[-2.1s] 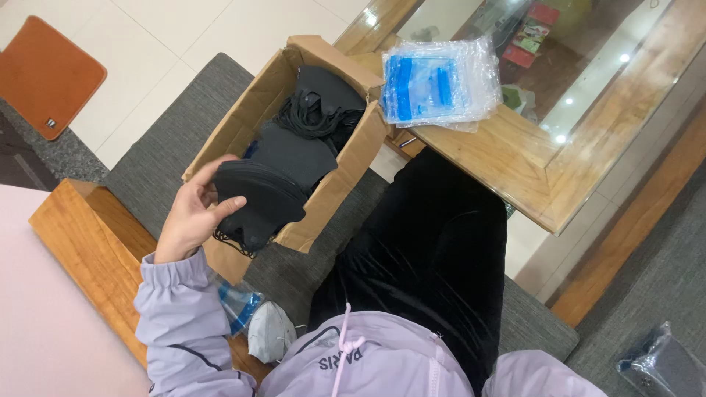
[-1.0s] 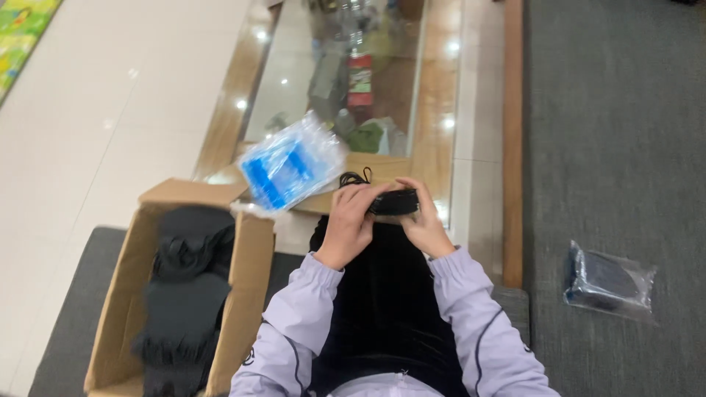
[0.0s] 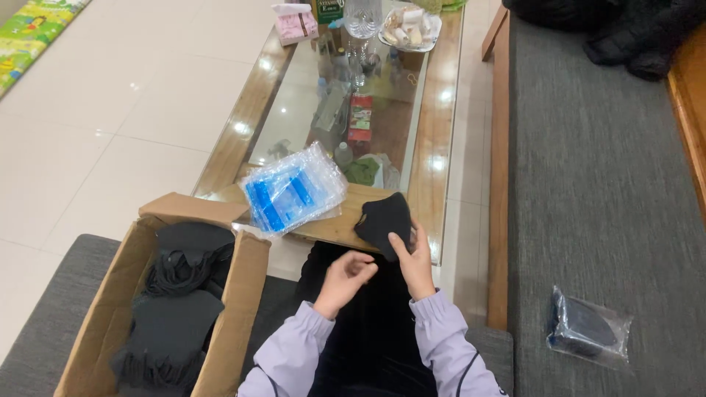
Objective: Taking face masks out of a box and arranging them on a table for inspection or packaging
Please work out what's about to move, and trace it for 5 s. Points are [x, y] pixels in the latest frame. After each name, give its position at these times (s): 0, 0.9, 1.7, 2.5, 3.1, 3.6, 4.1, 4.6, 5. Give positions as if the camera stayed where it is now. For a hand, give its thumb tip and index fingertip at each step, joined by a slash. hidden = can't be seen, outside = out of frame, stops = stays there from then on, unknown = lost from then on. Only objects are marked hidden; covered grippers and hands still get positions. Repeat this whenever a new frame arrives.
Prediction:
stack of black face masks: [385, 223] [329, 266] [334, 263] [336, 264] [336, 268] [339, 270] [342, 264] [338, 271] [333, 265]
left hand: [374, 262]/[368, 254] [348, 271]/[339, 263] [345, 272]/[336, 263] [346, 273]/[338, 263] [349, 277]/[339, 269] [352, 282]/[344, 269] [355, 273]/[348, 268] stops
right hand: [390, 233]/[404, 217] [355, 273]/[358, 248] [420, 237]/[425, 236] [407, 255]/[409, 237] [406, 258]/[409, 240] [409, 258]/[411, 239] [376, 272]/[376, 253] [363, 269]/[362, 251] [361, 276]/[361, 269]

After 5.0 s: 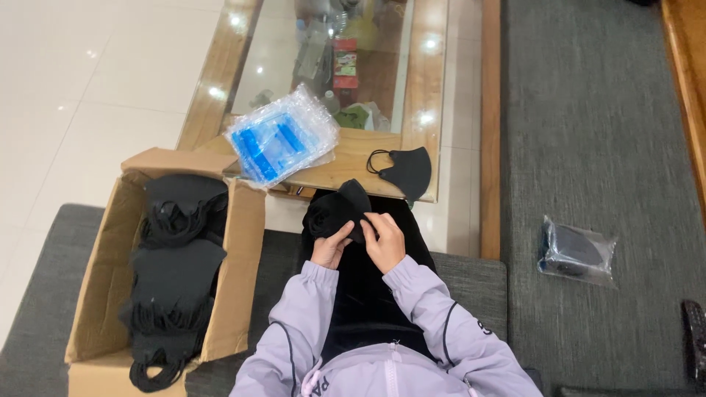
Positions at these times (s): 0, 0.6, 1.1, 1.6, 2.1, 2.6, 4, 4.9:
stack of black face masks: [333, 215] [342, 214] [354, 212] [353, 213] [355, 221] [346, 216] [345, 212] [352, 213]
black face mask: [355, 200] [411, 172] [410, 174] [413, 175] [413, 175] [413, 175] hidden hidden
left hand: [353, 222]/[345, 220] [354, 224]/[346, 216] [369, 223]/[358, 217] [363, 224]/[353, 211] [371, 235]/[360, 225] [366, 225]/[356, 219] [360, 227]/[352, 222] [361, 226]/[353, 214]
right hand: [363, 220]/[362, 214] [418, 188]/[424, 183] [419, 191]/[429, 184] [371, 209]/[381, 185] [370, 202]/[372, 180] [367, 209]/[369, 201] [418, 195]/[432, 180] [368, 218]/[378, 194]

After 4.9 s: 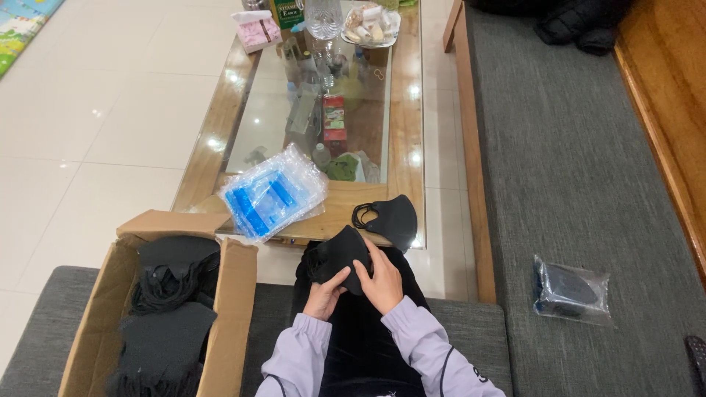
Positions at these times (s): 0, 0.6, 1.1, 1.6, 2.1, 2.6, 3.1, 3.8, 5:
black face mask: hidden hidden [351, 244] [374, 225] [390, 221] [391, 220] [394, 219] [394, 219] hidden
right hand: [355, 262]/[364, 238] [359, 247]/[356, 237] [354, 262]/[354, 256] [386, 239]/[390, 233] [405, 232]/[415, 220] [403, 232]/[413, 217] [358, 258]/[364, 237] [356, 247]/[353, 245] [403, 234]/[407, 228]

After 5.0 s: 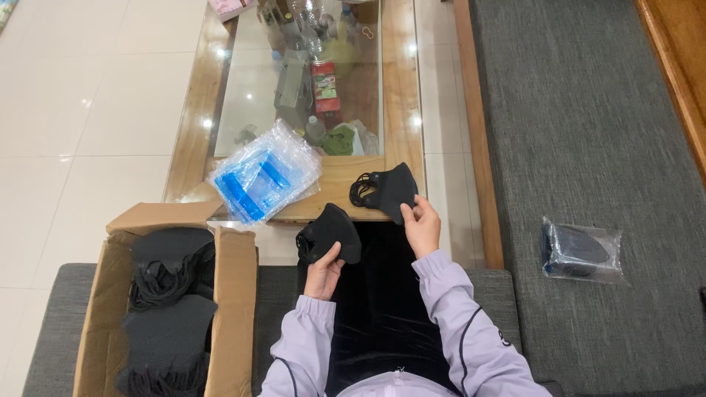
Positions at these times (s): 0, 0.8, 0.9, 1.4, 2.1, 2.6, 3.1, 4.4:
black face mask: hidden hidden hidden hidden hidden [342, 225] [382, 190] [390, 186]
left hand: [339, 243]/[334, 235] [342, 243]/[337, 234] [344, 243]/[338, 234] [349, 249]/[344, 239] [360, 252]/[349, 245] [343, 243]/[336, 233] [340, 245]/[333, 236] [351, 246]/[351, 239]
right hand: [405, 205]/[409, 199] [376, 207]/[379, 184] [376, 207]/[379, 185] [352, 217]/[353, 193] [346, 227]/[345, 228] [345, 244]/[343, 239] [395, 204]/[396, 202] [387, 206]/[384, 183]

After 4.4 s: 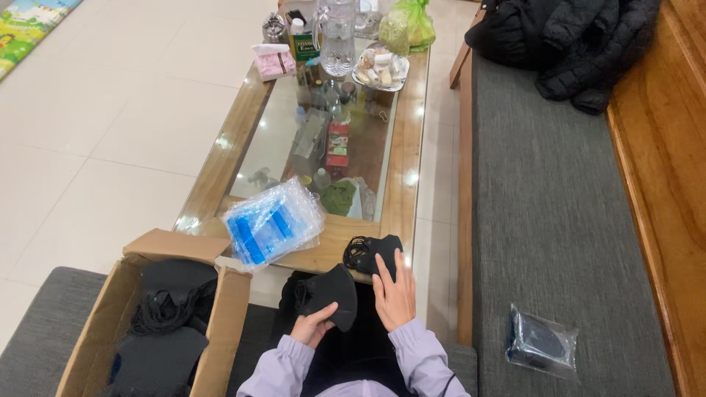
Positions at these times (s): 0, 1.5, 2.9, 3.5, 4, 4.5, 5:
stack of black face masks: [329, 296] [318, 300] [326, 298] [332, 301] [335, 300] [335, 302] [336, 309]
black face mask: hidden [339, 288] [379, 255] stops
left hand: [336, 305]/[337, 297] [336, 308]/[336, 301] [335, 307]/[335, 307] [340, 311]/[341, 306] [342, 308]/[345, 302] [343, 312]/[343, 300] [346, 316]/[342, 303]
right hand: [375, 277]/[376, 255] [344, 305]/[345, 297] [372, 273]/[378, 250] [370, 275]/[375, 253] [361, 285]/[368, 260] [347, 297]/[359, 267] [354, 288]/[355, 289]

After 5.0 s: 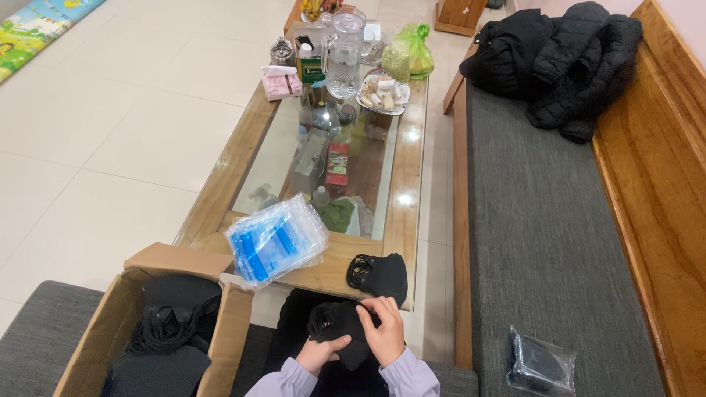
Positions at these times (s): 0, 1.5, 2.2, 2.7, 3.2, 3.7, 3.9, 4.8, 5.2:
stack of black face masks: [340, 329] [326, 318] [333, 317] [337, 315] [337, 317] [339, 325] [339, 327] [324, 313] [320, 315]
black face mask: hidden hidden hidden hidden hidden hidden hidden [347, 299] [374, 276]
left hand: [349, 336]/[344, 323] [335, 329]/[334, 323] [342, 328]/[344, 324] [345, 325]/[346, 317] [347, 331]/[345, 317] [351, 337]/[347, 321] [351, 335]/[347, 320] [344, 325]/[340, 312] [330, 326]/[325, 316]
right hand: [360, 307]/[361, 307] [393, 290]/[409, 277] [390, 291]/[398, 277] [359, 306]/[366, 284] [354, 311]/[361, 284] [361, 304]/[360, 297] [361, 303]/[358, 298] [354, 315]/[352, 310] [382, 294]/[387, 293]

